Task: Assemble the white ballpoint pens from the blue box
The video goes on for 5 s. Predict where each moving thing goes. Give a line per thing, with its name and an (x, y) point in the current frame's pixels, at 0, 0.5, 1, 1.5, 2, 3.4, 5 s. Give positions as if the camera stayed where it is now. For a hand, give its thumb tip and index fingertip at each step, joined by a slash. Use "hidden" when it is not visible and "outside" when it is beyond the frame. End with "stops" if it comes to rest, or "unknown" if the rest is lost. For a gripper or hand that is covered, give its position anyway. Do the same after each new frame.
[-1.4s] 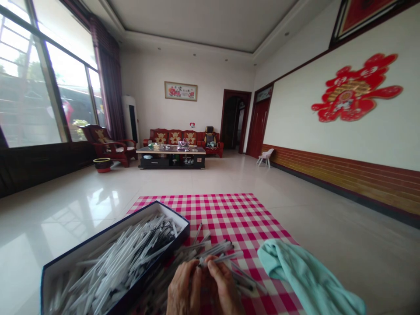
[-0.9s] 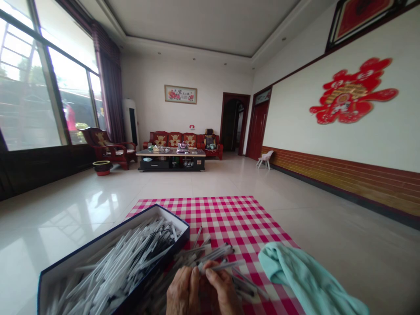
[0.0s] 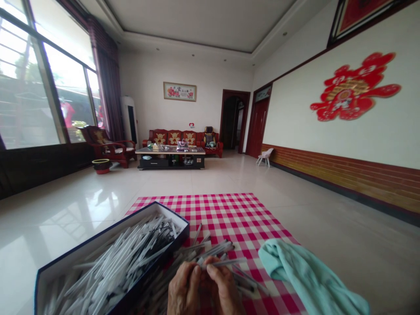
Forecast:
left hand: (200, 269)/(202, 278) (198, 269)/(200, 276) (200, 269)/(202, 273) (202, 271)/(203, 267) (192, 262)/(193, 271) (170, 261)/(173, 269) (196, 256)/(196, 267)
right hand: (211, 264)/(207, 263) (210, 265)/(207, 263) (211, 266)/(208, 263) (212, 265)/(209, 262) (212, 264)/(210, 261) (216, 259)/(215, 254) (213, 262)/(209, 257)

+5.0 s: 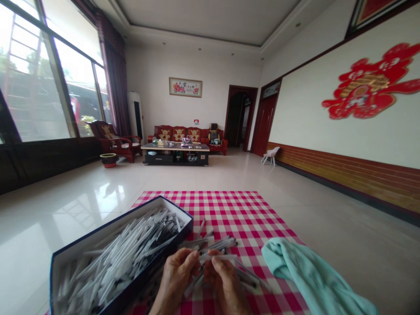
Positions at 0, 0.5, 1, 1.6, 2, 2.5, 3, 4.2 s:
translucent white ballpoint pen: (219, 257) (217, 258) (218, 258) (222, 256) (221, 255) (220, 258) (221, 256) (226, 249)
left hand: (200, 249)/(200, 260) (202, 265)/(204, 260) (201, 266)/(201, 276) (205, 257)/(205, 280) (206, 270)/(210, 259) (210, 264)/(209, 287) (211, 269)/(212, 261) (213, 262)/(214, 273)
right hand: (216, 256)/(212, 251) (214, 255)/(209, 260) unknown

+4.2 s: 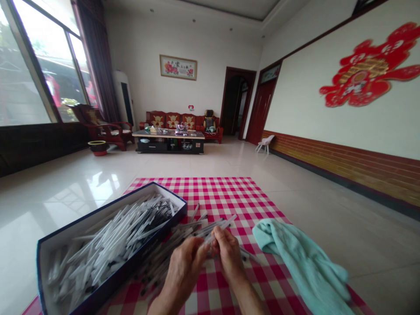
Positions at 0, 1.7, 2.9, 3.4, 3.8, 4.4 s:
left hand: (205, 243)/(207, 252) (215, 249)/(216, 266) (159, 224)/(162, 222) (185, 242)/(187, 239) (191, 255)/(196, 259) (203, 252)/(207, 250)
right hand: (217, 227)/(212, 239) (221, 225)/(210, 233) (219, 230)/(211, 225) (231, 226)/(227, 222) (236, 225)/(232, 223) (211, 238)/(204, 229)

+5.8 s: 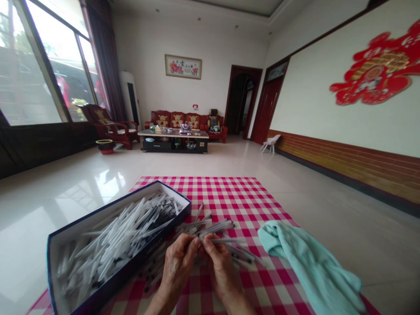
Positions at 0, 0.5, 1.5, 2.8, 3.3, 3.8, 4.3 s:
left hand: (198, 239)/(197, 250) (198, 241)/(201, 247) (199, 240)/(201, 246) (198, 236)/(197, 253) (196, 236)/(197, 238) (147, 220)/(152, 212) (198, 243)/(202, 251)

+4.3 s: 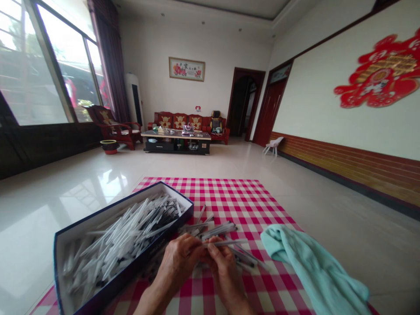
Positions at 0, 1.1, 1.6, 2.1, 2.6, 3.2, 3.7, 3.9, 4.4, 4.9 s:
translucent white ballpoint pen: (225, 243) (210, 246) (199, 244) (213, 245) (220, 239) (220, 239) (217, 237) (218, 237) (216, 234) (218, 233)
left hand: (200, 246)/(205, 253) (163, 220)/(162, 215) (188, 227)/(187, 226) (205, 245)/(204, 246) (203, 257)/(204, 262) (209, 258)/(206, 277) (210, 258)/(207, 276) (206, 260)/(209, 251) (207, 256)/(210, 268) (208, 257)/(208, 260)
right hand: (211, 244)/(211, 240) (199, 257)/(198, 259) (212, 247)/(202, 242) (216, 240)/(210, 240) (210, 242)/(206, 251) (215, 239)/(208, 254) (214, 238)/(206, 252) (214, 239)/(206, 252) (213, 238)/(203, 250) (213, 237)/(203, 244)

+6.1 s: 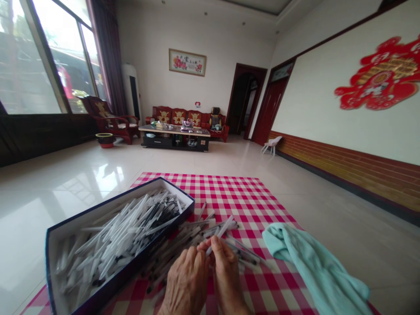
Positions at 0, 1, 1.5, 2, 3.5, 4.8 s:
translucent white ballpoint pen: (220, 234) (221, 233) (241, 226) hidden hidden hidden
thin pen refill: hidden hidden (210, 246) (201, 251) hidden hidden
translucent white ballpoint pen: hidden hidden hidden hidden (207, 249) (212, 259)
left hand: (206, 260)/(210, 258) (212, 255)/(213, 265) (214, 259)/(214, 285) (203, 247)/(207, 256) (191, 262)/(195, 262) (191, 238)/(193, 231)
right hand: (215, 237)/(206, 247) (218, 234)/(208, 243) (235, 226)/(229, 230) unknown

